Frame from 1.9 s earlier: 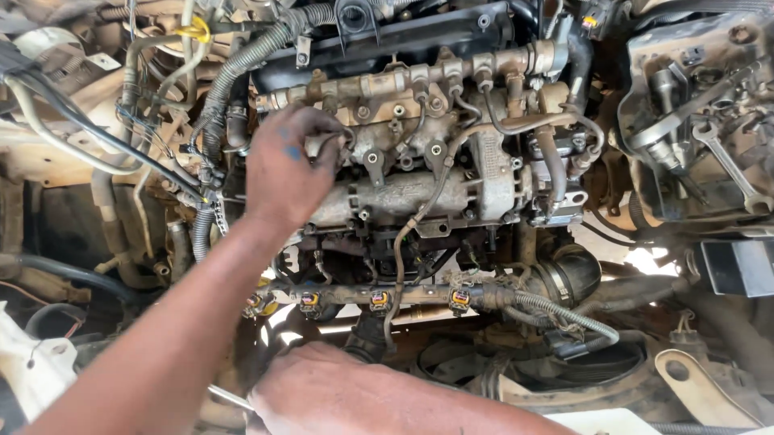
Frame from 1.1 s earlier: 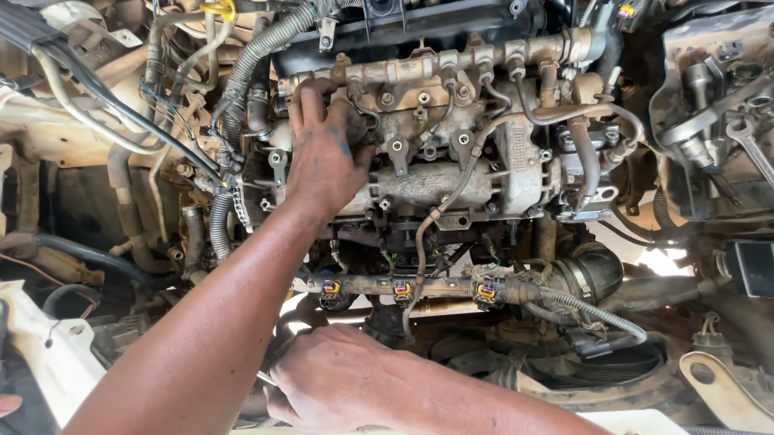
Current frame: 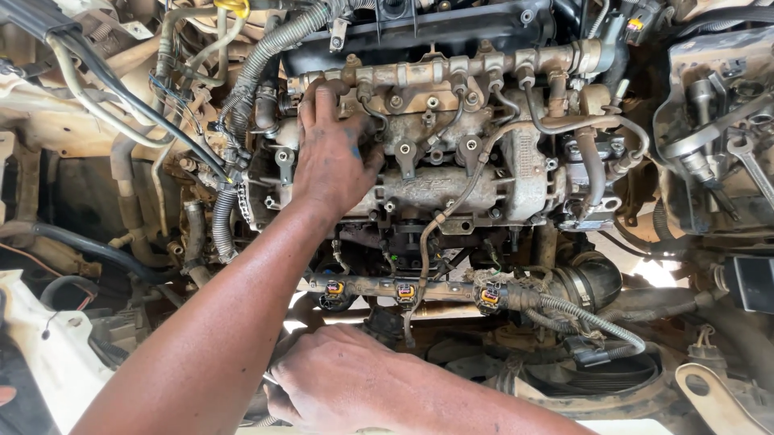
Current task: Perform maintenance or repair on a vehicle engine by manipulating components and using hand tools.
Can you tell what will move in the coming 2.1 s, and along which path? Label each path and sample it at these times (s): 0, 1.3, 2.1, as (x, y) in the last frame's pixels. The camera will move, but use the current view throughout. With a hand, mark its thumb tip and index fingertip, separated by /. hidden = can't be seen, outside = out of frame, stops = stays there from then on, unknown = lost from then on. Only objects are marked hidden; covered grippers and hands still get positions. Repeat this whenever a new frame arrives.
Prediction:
silver metal wrench: (269, 377) (225, 365) (251, 369)
left hand: (377, 160)/(367, 129) (299, 160)/(297, 142) (319, 159)/(309, 119)
right hand: (283, 400)/(280, 381) (268, 403)/(300, 405) (286, 414)/(324, 414)

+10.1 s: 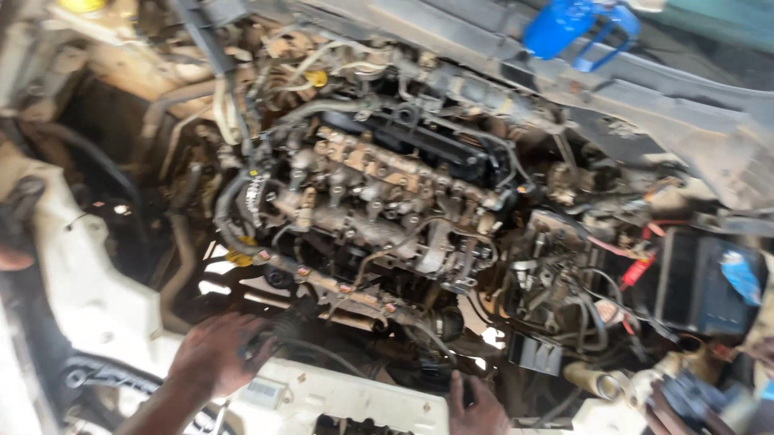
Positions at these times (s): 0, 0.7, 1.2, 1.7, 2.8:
left hand: (275, 343)/(263, 326) (277, 330)/(262, 309) (275, 329)/(261, 308) (71, 292)/(83, 305) (73, 267)/(61, 271)
right hand: (458, 376)/(469, 379) (459, 374)/(470, 366) (458, 357)/(466, 344) (410, 111)/(415, 99) unknown

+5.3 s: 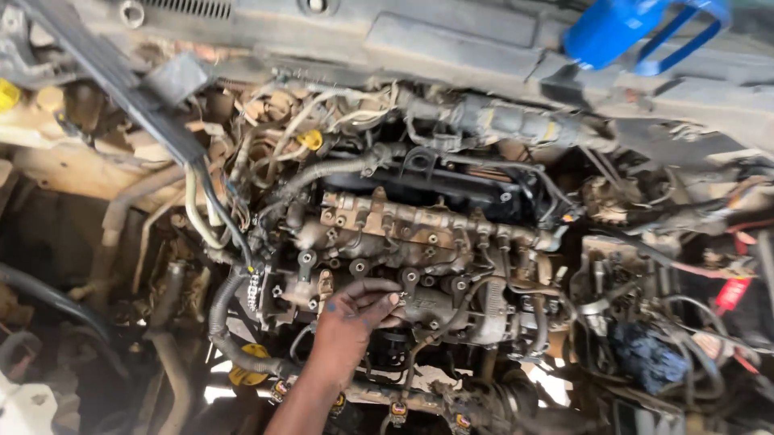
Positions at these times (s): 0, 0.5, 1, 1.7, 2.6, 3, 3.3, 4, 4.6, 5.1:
bunch of small metal clips: (402, 296) (405, 295) (403, 291) (403, 295) (380, 279) stops
left hand: (394, 299)/(396, 287) (396, 293)/(401, 287) (396, 290)/(399, 281) (396, 298)/(402, 285) (375, 280)/(380, 269) stops
right hand: (547, 414)/(546, 408) (413, 301)/(410, 288) (426, 293)/(427, 286) (421, 303)/(421, 291) (421, 272)/(423, 263) (417, 279)/(421, 272) (421, 274)/(421, 270) (414, 280)/(414, 272) (409, 287)/(412, 273) (408, 290)/(411, 274)

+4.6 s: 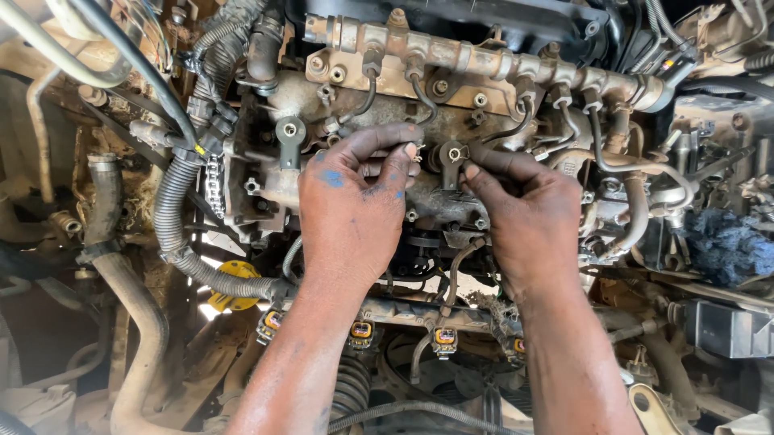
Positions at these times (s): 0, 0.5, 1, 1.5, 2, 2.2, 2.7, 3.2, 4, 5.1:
bunch of small metal clips: (417, 152) (418, 151) (416, 165) (419, 167) (397, 150) (314, 73) (308, 70) (304, 74) (303, 75) (323, 84)
small metal retaining clip: hidden hidden hidden hidden (432, 173) (427, 150) (402, 121) (385, 134) (382, 138) (375, 135)
left hand: (410, 153)/(417, 134) (410, 153)/(416, 135) (403, 161)/(408, 146) (404, 168)/(410, 144) (386, 153)/(393, 127) (306, 81)/(298, 56) (288, 75)/(282, 52) (284, 81)/(281, 56) (286, 80)/(280, 58) (308, 88)/(302, 65)
right hand: (467, 173)/(469, 152) (465, 178)/(468, 153) (432, 165)/(429, 155) (433, 166)/(428, 162) (430, 183)/(421, 163) (429, 160)/(431, 138) (405, 123)/(408, 115) (394, 135)/(396, 123) (389, 137)/(391, 127) (375, 148)/(382, 128)

